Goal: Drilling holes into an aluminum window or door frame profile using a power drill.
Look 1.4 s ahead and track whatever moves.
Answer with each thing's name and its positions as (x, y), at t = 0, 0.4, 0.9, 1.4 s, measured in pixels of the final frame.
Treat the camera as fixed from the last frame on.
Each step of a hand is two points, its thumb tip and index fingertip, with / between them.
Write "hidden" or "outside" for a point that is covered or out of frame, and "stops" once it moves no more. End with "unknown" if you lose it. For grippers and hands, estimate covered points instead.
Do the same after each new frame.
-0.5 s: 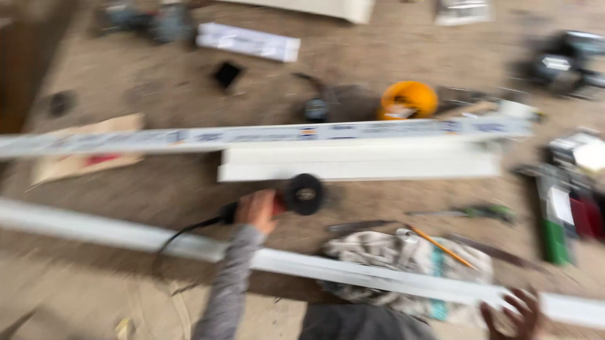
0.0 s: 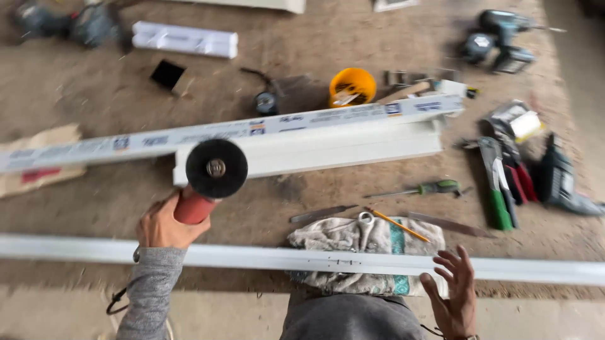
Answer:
red angle grinder with black disc: (200, 195) (309, 300) (402, 265) outside
left hand: (209, 221)/(188, 196) (344, 321)/(313, 311) outside/(390, 325) outside
right hand: (424, 279)/(457, 246) (361, 332)/(316, 298) (398, 271)/(385, 251) outside/(306, 339)

